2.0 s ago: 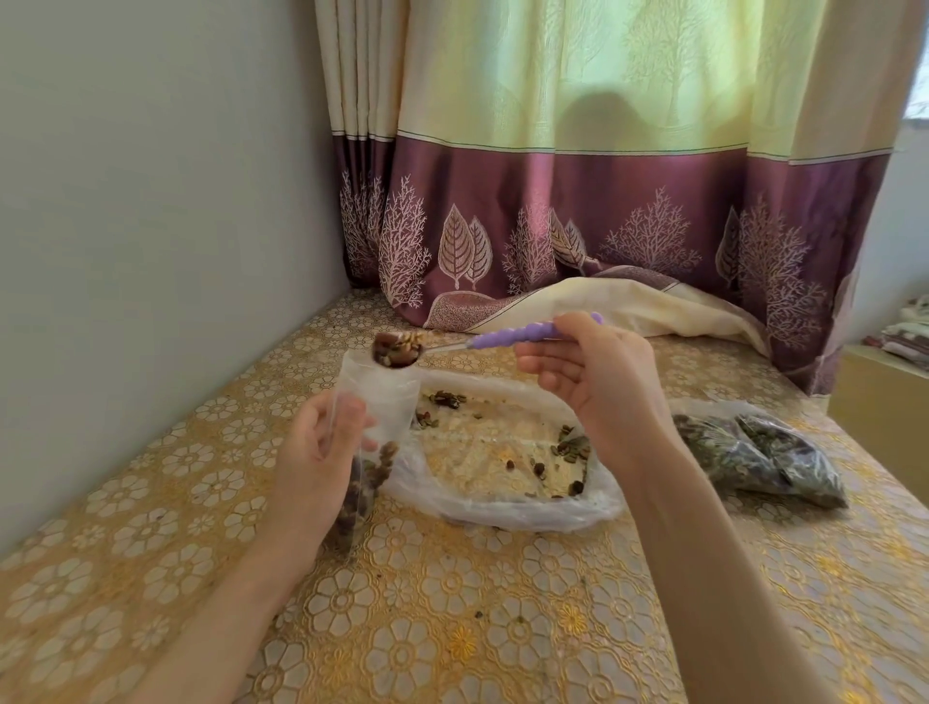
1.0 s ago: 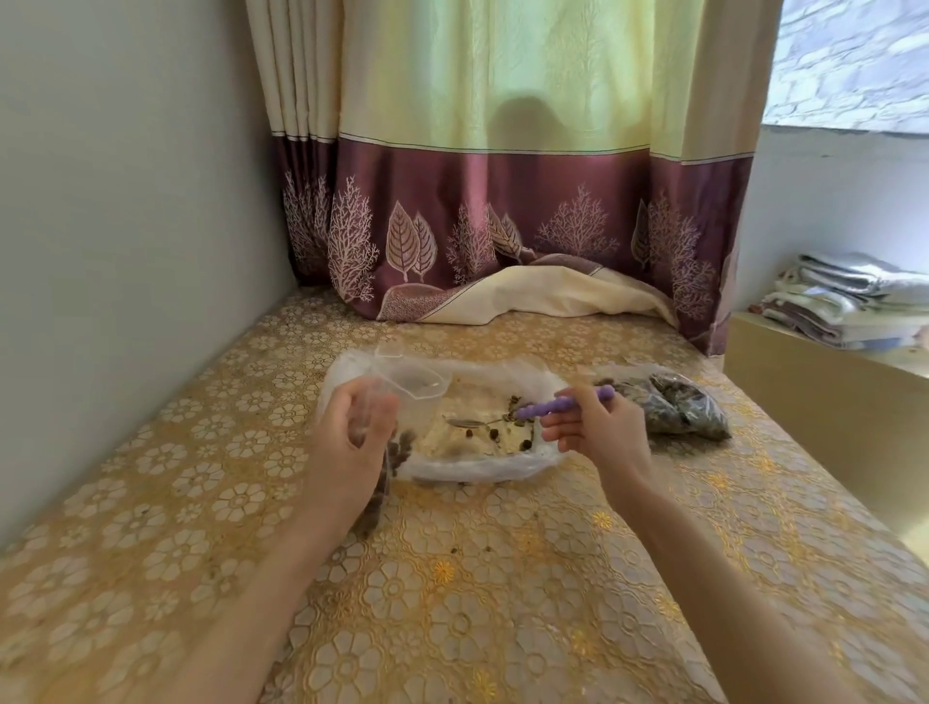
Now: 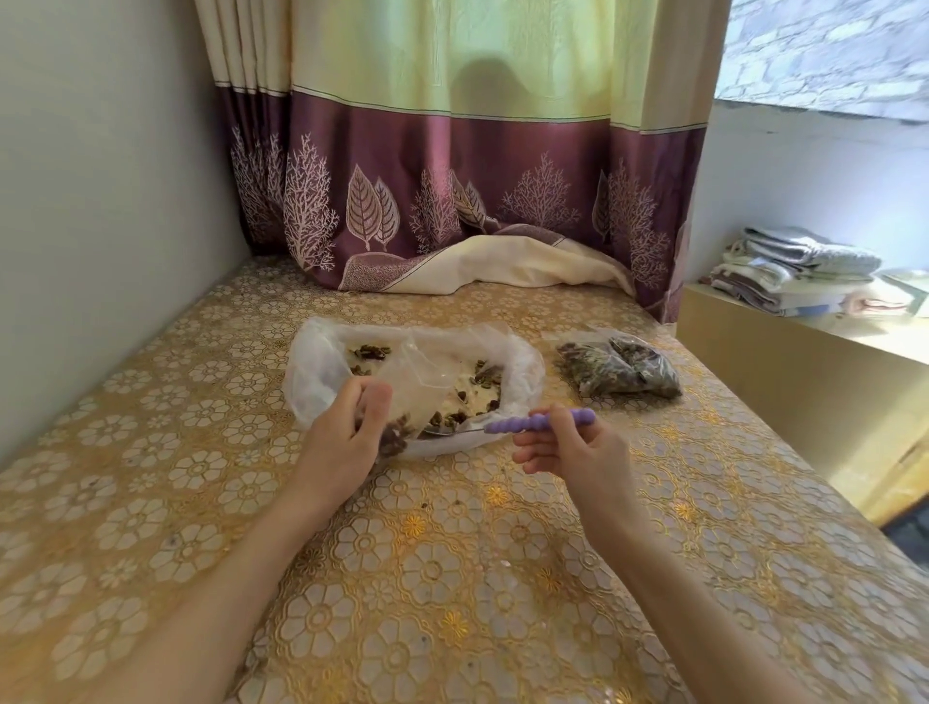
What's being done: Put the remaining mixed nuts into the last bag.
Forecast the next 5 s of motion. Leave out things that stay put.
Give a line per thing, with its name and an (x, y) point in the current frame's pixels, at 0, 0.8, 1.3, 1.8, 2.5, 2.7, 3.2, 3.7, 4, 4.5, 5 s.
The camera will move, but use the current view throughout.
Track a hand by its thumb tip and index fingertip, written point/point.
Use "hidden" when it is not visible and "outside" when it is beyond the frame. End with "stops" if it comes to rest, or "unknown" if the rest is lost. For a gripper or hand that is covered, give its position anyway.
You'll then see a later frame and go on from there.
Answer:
purple-handled metal spoon: (502, 425) (528, 424) (546, 413) (533, 427) (518, 405) (529, 404) (532, 362) (488, 359) (540, 378) (520, 419) (536, 400)
left hand: (386, 384)/(396, 386) (382, 385)/(392, 391) (384, 384)/(393, 394) (384, 384)/(392, 395) (385, 386)/(396, 387) (382, 379)/(395, 388) (386, 382)/(398, 389) (377, 377)/(394, 383) (383, 383)/(401, 392) (379, 389)/(405, 410) (378, 387)/(404, 412)
right hand: (550, 398)/(514, 430) (573, 394)/(541, 422) (597, 381)/(558, 414) (578, 397)/(549, 431) (536, 398)/(523, 408) (561, 399)/(536, 404) (583, 357)/(560, 359) (538, 358)/(517, 349) (591, 363)/(561, 380) (569, 399)/(544, 421) (578, 381)/(554, 398)

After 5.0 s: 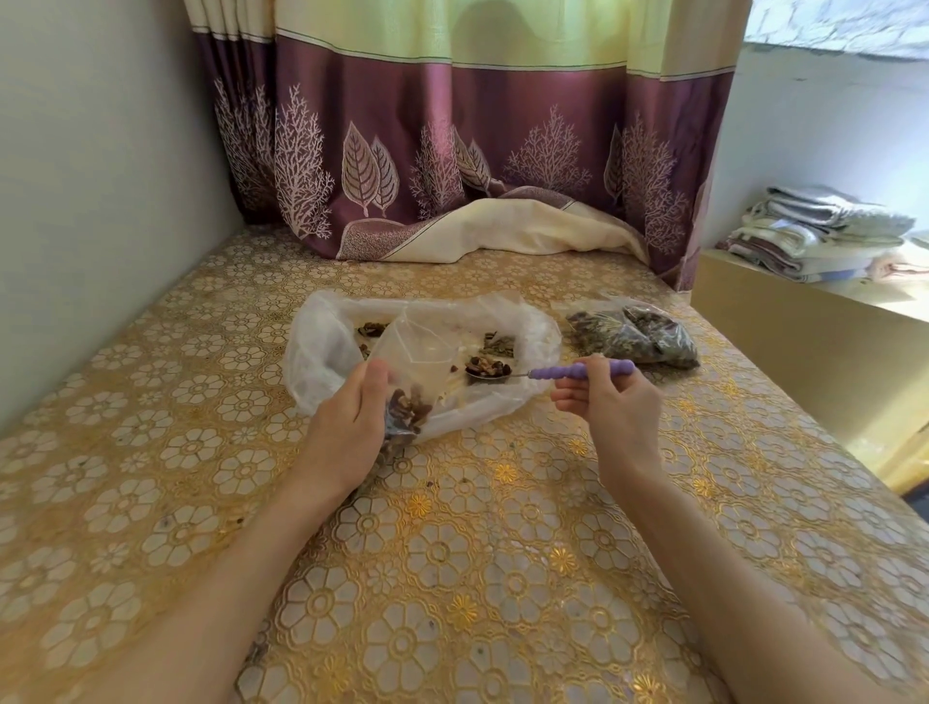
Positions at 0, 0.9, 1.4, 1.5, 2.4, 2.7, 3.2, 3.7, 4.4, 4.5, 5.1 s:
purple-handled metal spoon: (546, 373) (547, 360) (532, 325) (521, 327) (523, 363) (552, 350) (541, 347) (543, 346) (498, 340) (505, 335) (529, 346)
left hand: (377, 361)/(406, 386) (383, 363)/(410, 388) (381, 358)/(409, 382) (379, 358)/(409, 380) (386, 364)/(418, 387) (385, 366)/(413, 387) (393, 365)/(421, 370) (386, 362)/(418, 370) (375, 355)/(412, 357) (377, 355)/(413, 367) (378, 356)/(414, 371)
right hand: (592, 353)/(565, 370) (584, 360)/(564, 364) (590, 313)/(560, 318) (578, 314)/(552, 317) (577, 337)/(549, 363) (600, 332)/(566, 354) (565, 335)/(549, 344) (583, 344)/(562, 351) (552, 337)/(532, 328) (561, 331)/(540, 327) (571, 331)/(539, 349)

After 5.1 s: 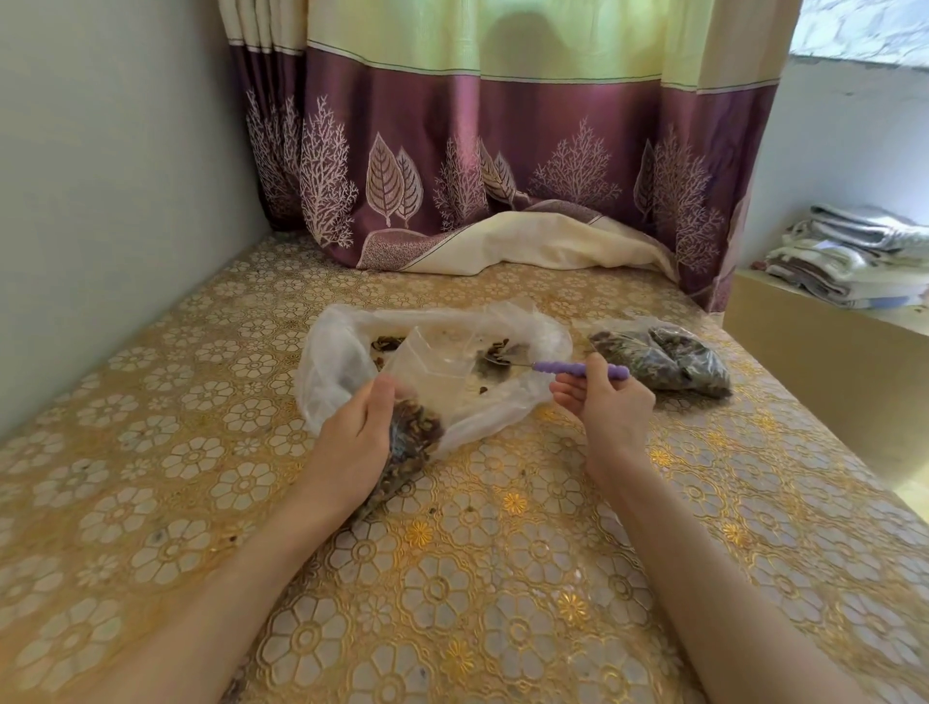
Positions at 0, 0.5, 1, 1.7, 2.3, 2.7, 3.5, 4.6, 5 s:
purple-handled metal spoon: (546, 367) (537, 351) (559, 353) (553, 325) (469, 314) (509, 317) (456, 314) (426, 255) (386, 257)
small clear bag of mixed nuts: (408, 422) (407, 426) (406, 423) (397, 419) (371, 404) (305, 374) (305, 382) stops
left hand: (384, 373)/(423, 389) (386, 371)/(424, 386) (388, 371)/(419, 377) (369, 365)/(412, 384) (337, 349)/(377, 360) (261, 318)/(305, 333) (263, 332)/(304, 342) (278, 341)/(313, 351) (294, 336)/(302, 340)
right hand: (591, 353)/(556, 371) (572, 341)/(544, 353) (596, 349)/(567, 355) (594, 323)/(576, 330) (524, 312)/(499, 303) (558, 284)/(528, 311) (490, 284)/(467, 317) (479, 221)/(457, 234) (438, 222)/(404, 228)

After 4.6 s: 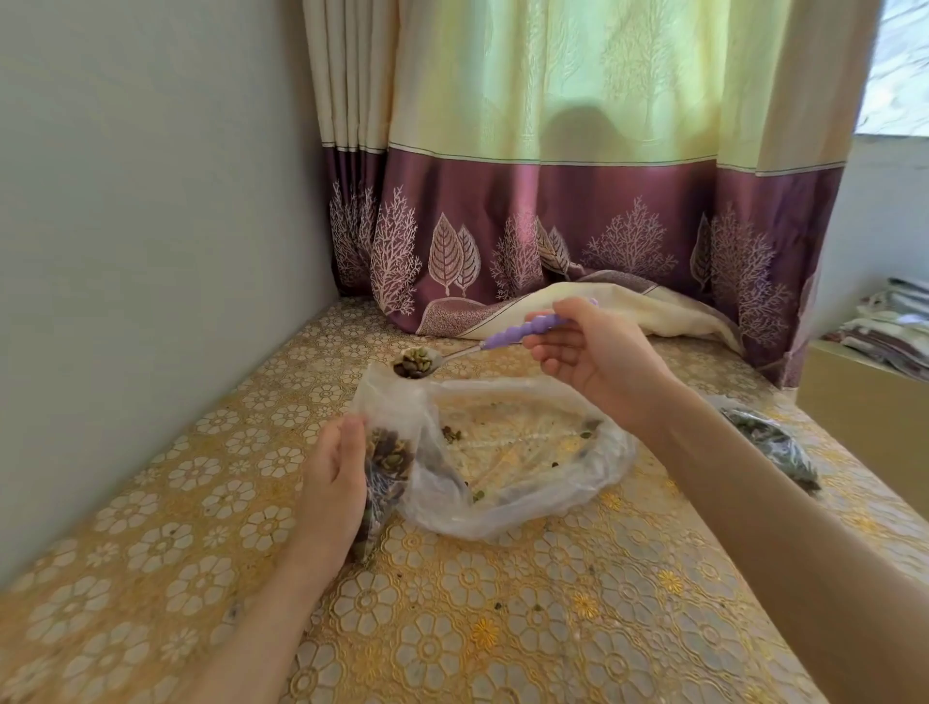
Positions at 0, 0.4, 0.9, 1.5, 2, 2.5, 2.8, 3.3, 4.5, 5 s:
purple-handled metal spoon: (496, 340) (463, 347) (565, 417) (543, 457) (494, 443) (524, 436) (546, 371) (467, 364) (482, 411) (495, 405)
left hand: (356, 419)/(384, 427) (374, 419)/(374, 414) (374, 418)/(373, 412) (373, 418)/(374, 412) (374, 417)/(379, 413) (374, 421)/(376, 415) (378, 418)/(384, 419) (377, 422)/(399, 430) (374, 422)/(389, 417) (374, 420)/(382, 412)
right hand: (549, 309)/(529, 322) (514, 315)/(482, 322) (606, 389)/(586, 403) (580, 420)/(567, 440) (532, 429)/(511, 447) (572, 427)/(552, 433) (599, 362)/(577, 371) (512, 334)/(490, 351) (517, 395)/(486, 417) (533, 399)/(518, 412)

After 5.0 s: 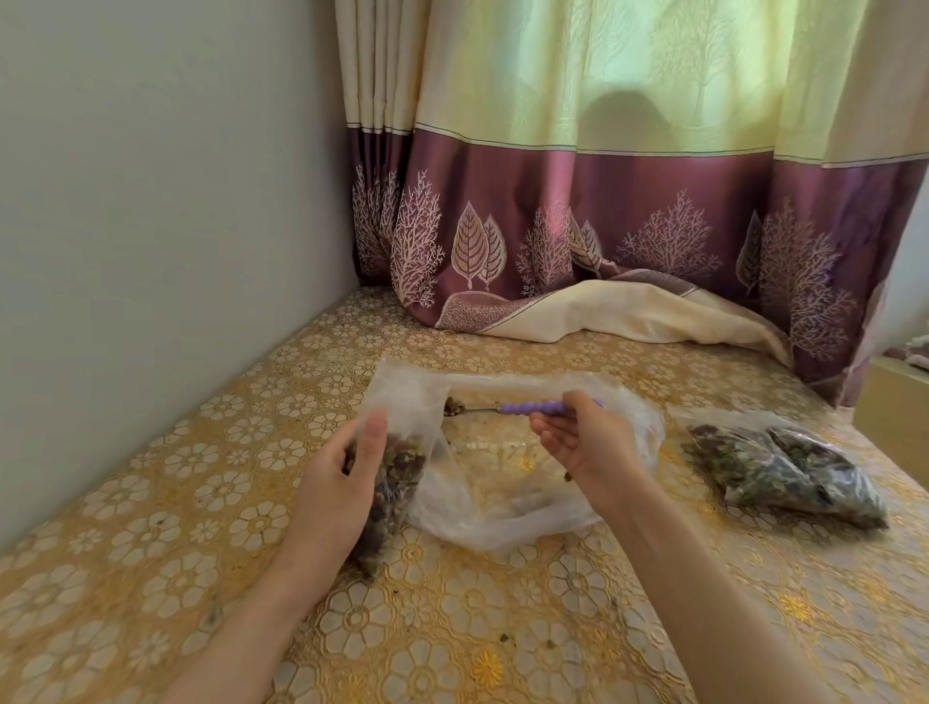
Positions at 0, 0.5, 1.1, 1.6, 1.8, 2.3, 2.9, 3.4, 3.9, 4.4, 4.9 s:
purple-handled metal spoon: (512, 408) (518, 346) (517, 339) (518, 421) (497, 426) (494, 430) (547, 369) (502, 347) (585, 385) (622, 417) (570, 440)
small clear bag of mixed nuts: (395, 464) (393, 463) (383, 465) (367, 459) (370, 461) (376, 461) (385, 461) (384, 465) (377, 468) (397, 475) (396, 474)
left hand: (377, 417)/(390, 409) (378, 419)/(396, 417) (371, 417)/(396, 436) (344, 409)/(373, 421) (345, 409)/(374, 424) (353, 414)/(382, 429) (373, 411)/(378, 440) (415, 438)/(393, 420) (398, 424)/(395, 423) (419, 434)/(414, 428) (421, 435)/(416, 433)
right hand: (556, 404)/(538, 417) (579, 322)/(553, 341) (577, 317)/(552, 336) (558, 369)/(540, 414) (535, 394)/(506, 426) (539, 426)/(522, 425) (599, 358)/(577, 366) (556, 329)/(529, 335) (646, 328)/(615, 355) (668, 356)/(637, 386) (584, 358)/(575, 398)

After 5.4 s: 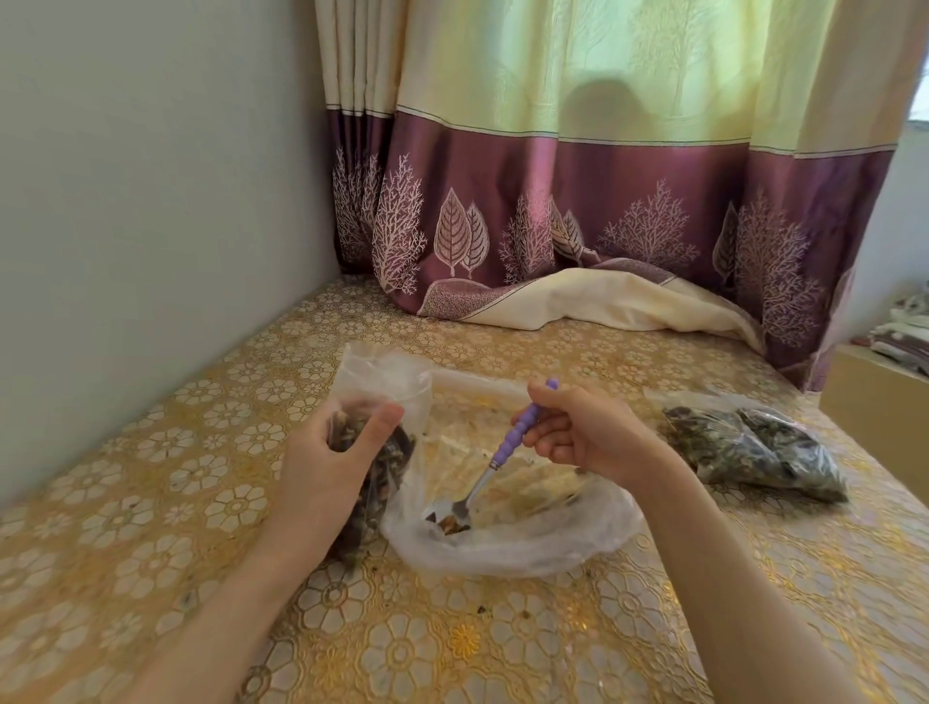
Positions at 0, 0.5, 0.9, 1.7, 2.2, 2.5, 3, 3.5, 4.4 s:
purple-handled metal spoon: (501, 454) (544, 395) (522, 316) (564, 342) (608, 487) (689, 531) (682, 520) (692, 546) (700, 494)
small clear bag of mixed nuts: (373, 453) (378, 453) (383, 453) (362, 454) (427, 498) (450, 512) (472, 523) stops
left hand: (398, 409)/(390, 406) (404, 414)/(397, 406) (413, 415)/(401, 406) (380, 390)/(379, 393) (441, 422)/(445, 426) (463, 436)/(464, 466) (493, 502)/(469, 494) (491, 498)/(465, 492) (499, 498)/(455, 497)
right hand: (521, 385)/(515, 428) (588, 343)/(575, 373) (596, 267)/(561, 303) (618, 270)/(587, 311) (671, 421)/(641, 486) (766, 458)/(732, 532) (772, 464)/(721, 532) (774, 498)/(697, 549) (766, 463)/(716, 490)

